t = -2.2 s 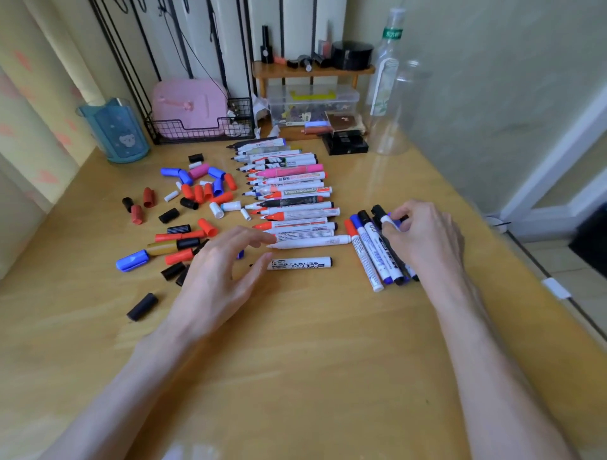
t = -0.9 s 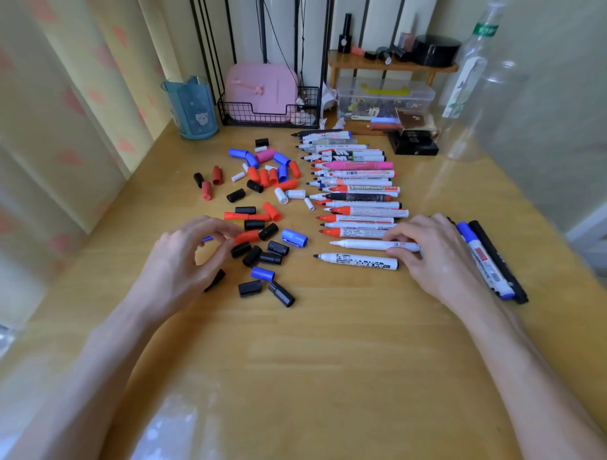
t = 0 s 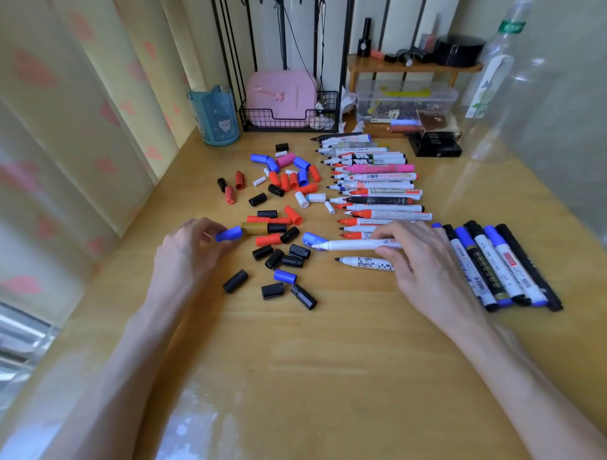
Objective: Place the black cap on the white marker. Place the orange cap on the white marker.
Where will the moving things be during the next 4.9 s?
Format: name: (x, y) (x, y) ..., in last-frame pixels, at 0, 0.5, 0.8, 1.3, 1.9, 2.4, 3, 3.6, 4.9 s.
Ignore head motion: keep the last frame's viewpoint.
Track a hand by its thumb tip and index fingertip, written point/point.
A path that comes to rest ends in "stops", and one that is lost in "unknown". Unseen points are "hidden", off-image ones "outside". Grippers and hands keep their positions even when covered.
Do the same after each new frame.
plain white marker: (360, 245) (354, 245) (345, 251) (367, 239) (357, 246) (345, 255) (351, 244) (373, 230) (362, 240)
blue cap with clip: (230, 234) (295, 252) (301, 253) (242, 245) stops
long black cap: (235, 281) (235, 281) (235, 281) (235, 281) (263, 244) (302, 256) (269, 241) (238, 281) (238, 281)
white cap: (302, 199) (302, 199) (302, 199) (302, 199) (302, 199) (302, 199) (302, 199) (302, 199) (318, 241)
left hand: (228, 239)/(223, 232) (294, 262)/(292, 250) (300, 259)/(302, 247) (240, 248)/(239, 240) (263, 252)/(259, 241) (298, 263)/(301, 252) (267, 248)/(268, 236) (288, 200)/(285, 197) (317, 247)/(321, 239)
right hand: (382, 250)/(379, 242) (380, 250)/(372, 242) (366, 253)/(356, 245) (379, 245)/(370, 236) (372, 250)/(363, 240) (355, 256)/(346, 245) (362, 249)/(354, 239) (384, 237)/(376, 226) (375, 243)/(364, 227)

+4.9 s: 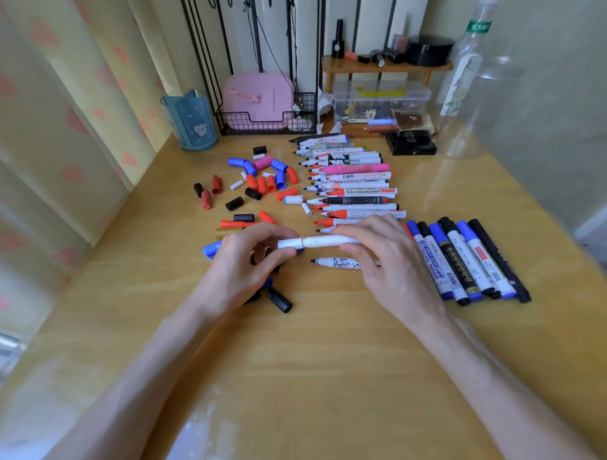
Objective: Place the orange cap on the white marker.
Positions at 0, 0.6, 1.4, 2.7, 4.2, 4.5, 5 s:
plain white marker: (332, 241) (328, 249) (445, 234) (451, 260) stops
white cap: (290, 244) (294, 248) (434, 226) stops
white marker with orange tip: (348, 237) (348, 237) (348, 237) (360, 254) (345, 240) (345, 238) (348, 235)
left hand: (291, 249)/(294, 241) (297, 250)/(303, 244) (307, 239)/(317, 221) (245, 239)/(237, 233) (242, 242)/(236, 234) (245, 223)/(245, 213) (262, 227)/(255, 217)
right hand: (348, 243)/(337, 228) (340, 252)/(333, 240) (425, 226)/(431, 216) (361, 254)/(363, 254) (352, 245)/(341, 231) (349, 244)/(340, 230) (354, 240)/(345, 227)

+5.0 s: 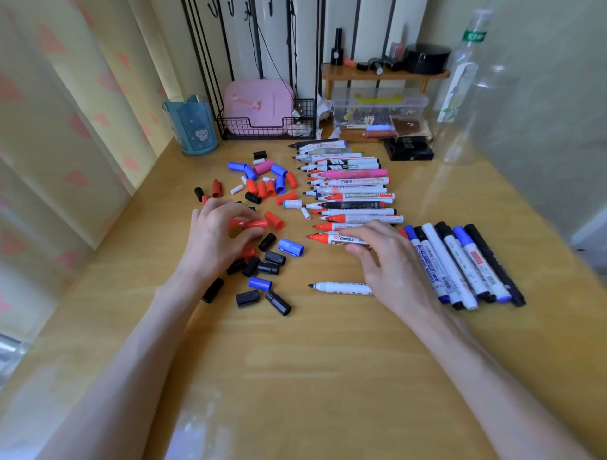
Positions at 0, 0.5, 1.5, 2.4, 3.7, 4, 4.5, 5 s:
white marker with orange tip: (346, 239) (340, 243) (339, 244) (341, 241) (352, 234) (345, 237) (329, 251) (326, 257)
orange cap: (256, 225) (287, 246) (291, 244) (270, 234) hidden hidden hidden (244, 247)
orange cap: (273, 220) (273, 220) hidden hidden (289, 231) (288, 246) (299, 253) (300, 258)
left hand: (261, 231)/(255, 221) (294, 255)/(290, 245) (292, 252)/(284, 244) (273, 237)/(277, 230) (297, 238)/(288, 226) (297, 254)/(289, 242) (307, 256)/(303, 251) (312, 260)/(307, 254)
right hand: (352, 244)/(344, 232) (350, 246)/(336, 232) (348, 246)/(335, 232) (354, 246)/(339, 231) (359, 241)/(349, 226) (359, 242)/(345, 227) (344, 253)/(331, 236) (350, 260)/(331, 244)

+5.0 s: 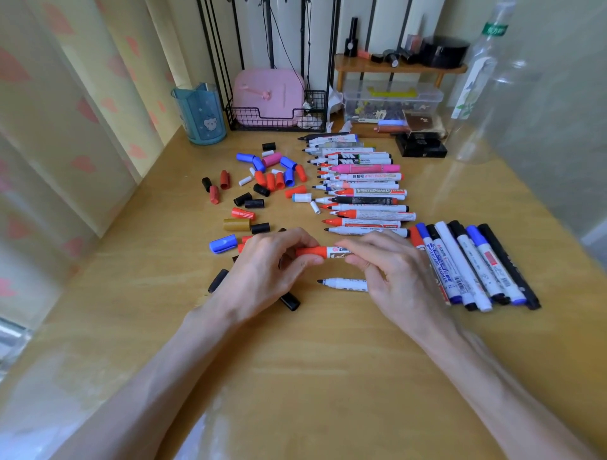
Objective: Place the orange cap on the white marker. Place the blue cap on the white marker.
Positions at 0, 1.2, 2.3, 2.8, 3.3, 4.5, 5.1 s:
white marker with orange tip: (339, 252) (471, 243) (473, 257) stops
orange cap: (311, 252) (456, 226) stops
white marker with bold black print: (346, 284) (346, 284) (359, 269) (367, 253) (350, 253) (362, 242) (350, 248)
left hand: (323, 255)/(317, 249) (395, 257)/(395, 244) (281, 239)/(284, 230) (287, 242)/(292, 231) (297, 248)/(301, 230) (292, 250)/(301, 239) (265, 273)/(269, 257)
right hand: (362, 257)/(342, 239) (464, 235)/(471, 230) (349, 273)/(350, 260) (360, 259)/(360, 248) (343, 258)/(343, 248) (361, 249)/(362, 239) (351, 254)/(352, 246)

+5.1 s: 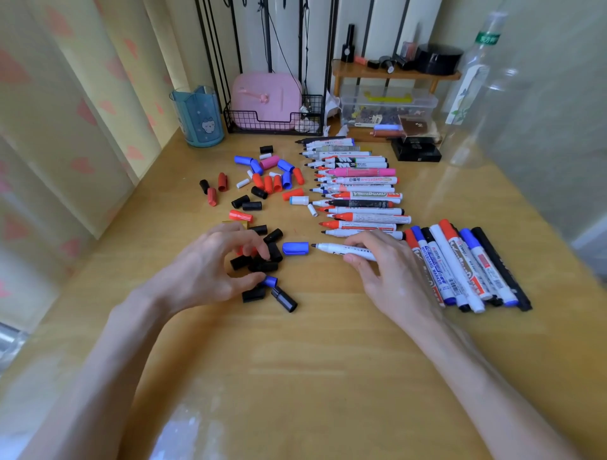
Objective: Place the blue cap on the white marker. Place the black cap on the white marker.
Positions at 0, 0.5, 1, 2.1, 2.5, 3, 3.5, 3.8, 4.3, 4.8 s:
orange cap: (241, 215) (241, 215) (241, 215) (241, 215) (249, 206) stops
white marker with bold black print: (346, 250) (337, 253) (336, 256) (342, 250) (348, 246) (343, 244) (337, 252) (342, 254) (364, 251) (451, 242)
black cap: (268, 267) (280, 250) (299, 256) (282, 269) stops
black cap: (252, 206) (252, 206) (252, 206) (252, 206) (258, 208) (288, 239) (299, 251) (304, 253) (321, 240) (433, 225)
left hand: (263, 274)/(267, 259) (277, 252)/(281, 245) (296, 259)/(300, 253) (252, 218)/(256, 205) (257, 208)/(250, 199) (295, 246)/(291, 237) (306, 258)/(306, 248) (310, 260)/(311, 250) (331, 250)/(332, 239) (382, 252)/(389, 226)
right hand: (348, 257)/(349, 248) (340, 257)/(337, 249) (338, 258)/(335, 250) (341, 257)/(342, 248) (348, 252)/(348, 242) (345, 249)/(342, 237) (336, 256)/(333, 242) (340, 256)/(337, 247) (347, 256)/(350, 244) (436, 240)/(448, 238)

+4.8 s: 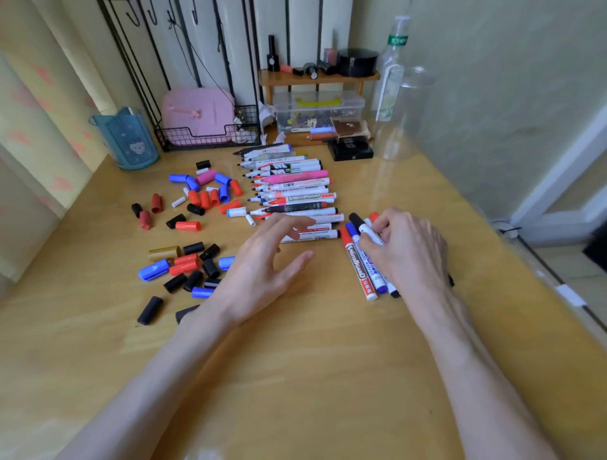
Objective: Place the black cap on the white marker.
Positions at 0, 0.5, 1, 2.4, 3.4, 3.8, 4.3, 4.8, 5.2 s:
white marker with bold black print: (372, 234) (368, 241) hidden (369, 260) (369, 260) (369, 260) (369, 260) (369, 260) hidden
white marker with black tip: (311, 235) (311, 235) (311, 235) (282, 241) (281, 239) (281, 242) (275, 254) (267, 253) (299, 248)
black cap: (210, 252) (210, 252) hidden (221, 244) (222, 239) (229, 247) (233, 258) (225, 256) (259, 228)
left hand: (309, 253)/(313, 227) (310, 255)/(312, 235) (273, 249)/(277, 228) (223, 248)/(220, 242) (225, 249)/(214, 240) (228, 256)/(223, 246) (235, 261)/(242, 254) (234, 257)/(239, 254) (260, 249)/(257, 216)
right hand: (363, 234)/(374, 230) (358, 236)/(370, 220) (336, 240)/(341, 225) (290, 245)/(285, 236) (292, 244)/(285, 234) (290, 245)/(282, 235) (287, 254)/(274, 248) (272, 255)/(262, 241) (287, 250)/(297, 249)

